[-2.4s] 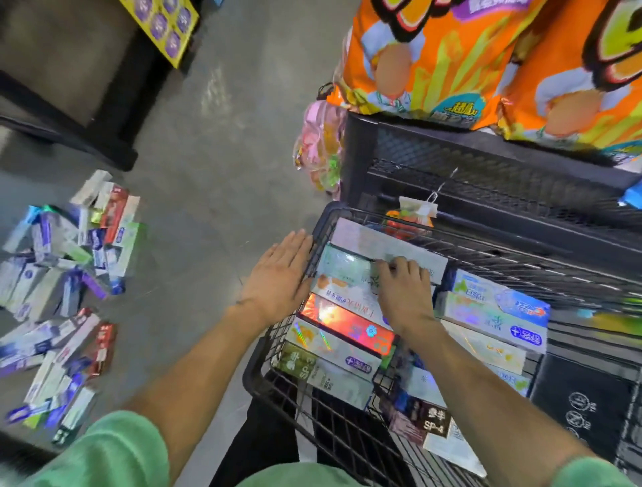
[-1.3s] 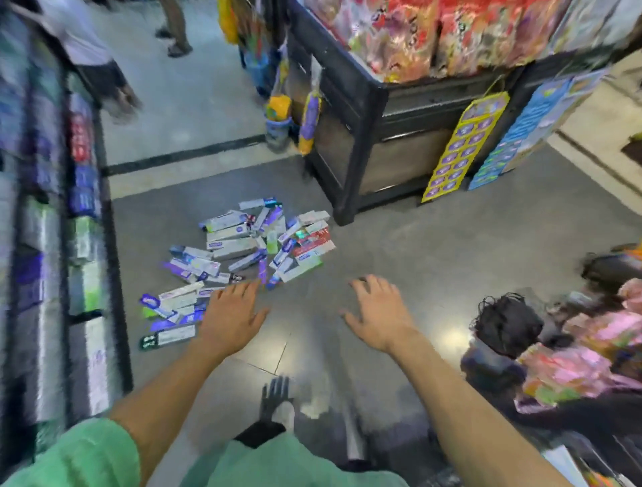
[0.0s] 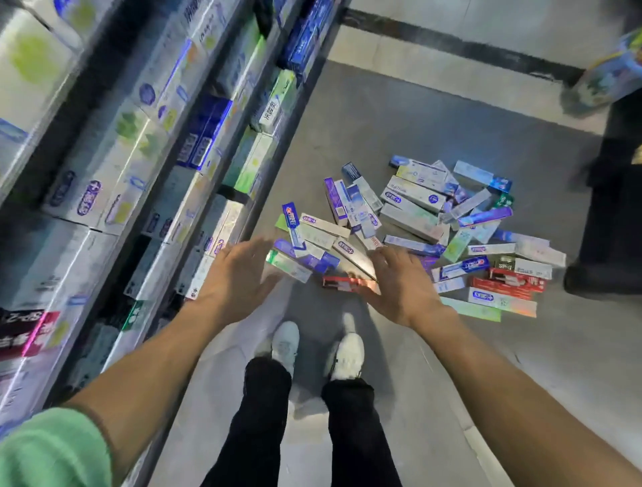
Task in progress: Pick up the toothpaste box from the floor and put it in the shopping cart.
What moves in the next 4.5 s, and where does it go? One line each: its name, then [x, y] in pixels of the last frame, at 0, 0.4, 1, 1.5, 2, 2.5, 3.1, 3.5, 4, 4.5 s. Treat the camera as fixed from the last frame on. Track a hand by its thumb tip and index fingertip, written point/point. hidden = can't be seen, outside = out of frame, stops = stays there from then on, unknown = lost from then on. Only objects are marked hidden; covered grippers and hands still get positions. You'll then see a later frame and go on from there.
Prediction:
blue and white Crest toothpaste box: [294, 227] [294, 227] [294, 227] [294, 229] [298, 240] [300, 241] [336, 196] hidden hidden hidden
red toothpaste box: [349, 284] [349, 284] [349, 284] [349, 284] [344, 286] [341, 278] [407, 252] hidden hidden hidden
left hand: [279, 273]/[270, 245] [291, 271]/[282, 260] [301, 256]/[292, 246] [306, 234]/[295, 235] [305, 249]/[296, 244] [308, 251]/[297, 245] [362, 193]/[338, 192] unknown
right hand: [359, 289]/[371, 256] [334, 269]/[346, 253] [329, 274]/[337, 259] [328, 285]/[337, 270] [337, 294]/[341, 280] [329, 277]/[342, 267] [400, 221]/[416, 216] unknown

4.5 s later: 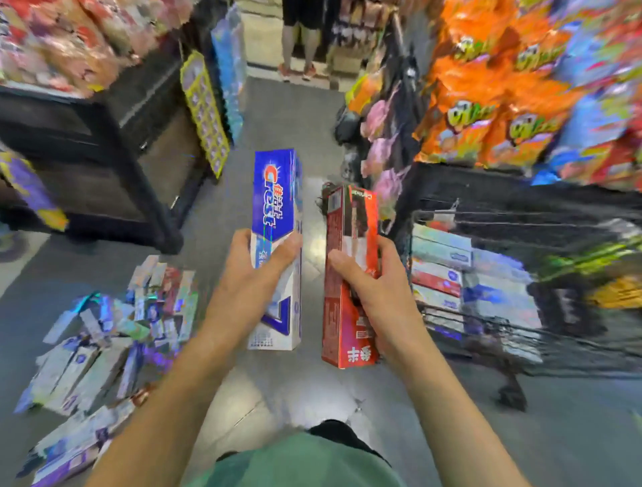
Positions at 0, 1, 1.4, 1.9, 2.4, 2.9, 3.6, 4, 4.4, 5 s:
blue and white Crest toothpaste box: [276, 248] [536, 252] [527, 238] [531, 252] [515, 264] [509, 269] [488, 278] [454, 271] [445, 265] [445, 264]
red toothpaste box: [351, 275] [627, 297] [615, 273] [591, 276] [539, 329] [517, 342] [512, 344] stops
left hand: [296, 236]/[281, 235] [572, 261]/[532, 249] [548, 244]/[526, 236] [549, 258]/[530, 248] [535, 271]/[513, 259] [528, 273]/[504, 264] [498, 287]/[483, 266] [458, 276]/[453, 260] [440, 269]/[440, 253] [438, 283]/[444, 265]
right hand: [331, 254]/[351, 235] [612, 283]/[618, 282] [599, 265]/[609, 262] [584, 287]/[584, 273] [546, 341]/[525, 321] [530, 346]/[515, 337] [525, 307]/[516, 299] [524, 300]/[514, 290] [512, 293]/[501, 281] [509, 297]/[499, 286]

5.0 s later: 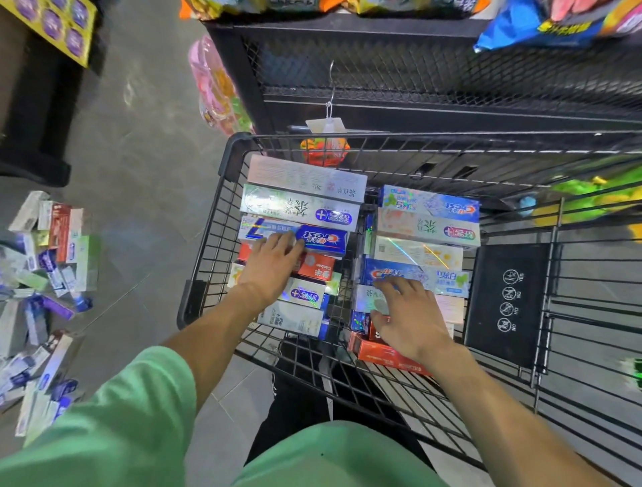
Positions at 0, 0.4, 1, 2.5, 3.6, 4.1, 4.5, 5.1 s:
white toothpaste box with round blue logo and purple side: [57, 427] [57, 427] [57, 427] [57, 427] [57, 427] [57, 427] [57, 427] [70, 423]
left hand: [279, 268]/[299, 234] [275, 251]/[287, 219] [267, 255]/[275, 223] outside outside [55, 458]/[44, 466] [67, 459]/[58, 469] [68, 454]/[61, 467]
right hand: [373, 309]/[375, 278] [359, 305]/[361, 278] [365, 312]/[364, 286] outside outside [54, 423]/[48, 411] [67, 423]/[54, 422] [72, 421]/[71, 411]

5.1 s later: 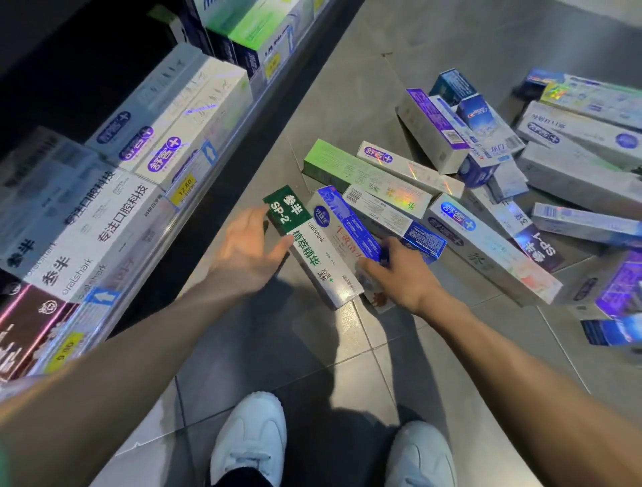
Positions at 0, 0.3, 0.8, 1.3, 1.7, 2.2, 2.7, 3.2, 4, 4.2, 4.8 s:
green and white SP-2 toothpaste box: [313, 247] [313, 247] [317, 242] [349, 130] hidden hidden hidden hidden hidden hidden hidden
white toothpaste box with round blue logo and purple side: [351, 246] [381, 234] [408, 236] [425, 141] hidden hidden hidden hidden hidden hidden hidden
left hand: [289, 237]/[269, 210] [312, 231]/[281, 238] [336, 229]/[310, 227] [378, 118]/[336, 116] unknown
right hand: [358, 260]/[374, 254] [398, 244]/[404, 241] [409, 234]/[407, 238] [426, 127]/[438, 120] unknown

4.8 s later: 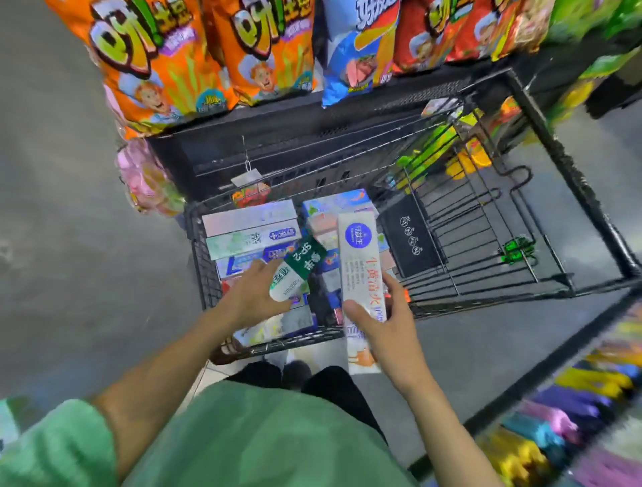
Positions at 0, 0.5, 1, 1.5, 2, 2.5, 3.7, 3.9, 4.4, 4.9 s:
green and white SP-2 toothpaste box: [284, 283] [274, 270] [272, 259] [253, 269] [253, 269] [253, 269] hidden hidden hidden hidden
white toothpaste box with round blue logo and purple side: [362, 291] [360, 287] [340, 283] [285, 294] [266, 300] [261, 301] hidden hidden hidden hidden
left hand: [290, 301]/[283, 260] [267, 299]/[271, 268] [257, 293]/[248, 265] [214, 303]/[199, 289] [219, 319]/[197, 304] [215, 317]/[185, 306] outside outside outside outside
right hand: [345, 308]/[368, 274] [347, 303]/[366, 276] [329, 308]/[345, 269] [295, 317]/[292, 285] [281, 308]/[272, 286] [265, 311]/[259, 287] outside outside outside outside

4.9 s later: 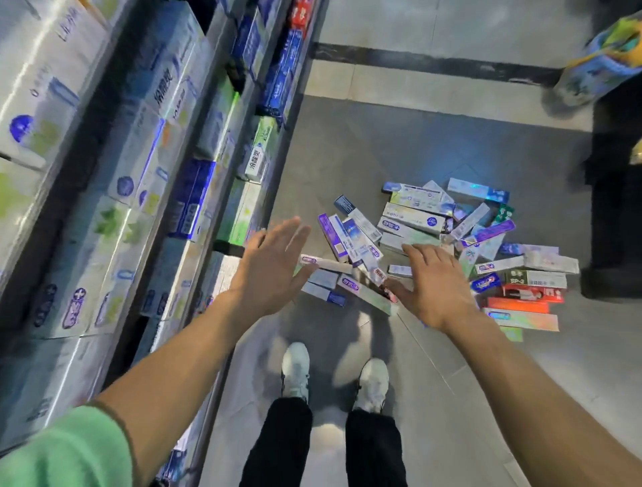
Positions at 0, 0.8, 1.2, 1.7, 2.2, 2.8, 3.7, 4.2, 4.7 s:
blue and white SP-4 toothpaste box: [323, 293] [323, 293] [323, 293] [323, 296] [330, 293] [321, 261] hidden hidden hidden
pale iridescent toothpaste box with purple logo: [366, 294] [366, 294] [363, 293] [369, 300] [369, 298] [358, 266] hidden hidden hidden
left hand: [311, 263]/[299, 235] [318, 288]/[315, 271] [321, 298]/[318, 278] [320, 305]/[321, 286] [329, 299]/[323, 291] [319, 254]/[318, 262] unknown
right hand: [384, 275]/[405, 247] [351, 295]/[361, 278] [356, 302]/[367, 292] [362, 295]/[369, 289] [362, 290]/[365, 288] [355, 261]/[351, 258] unknown

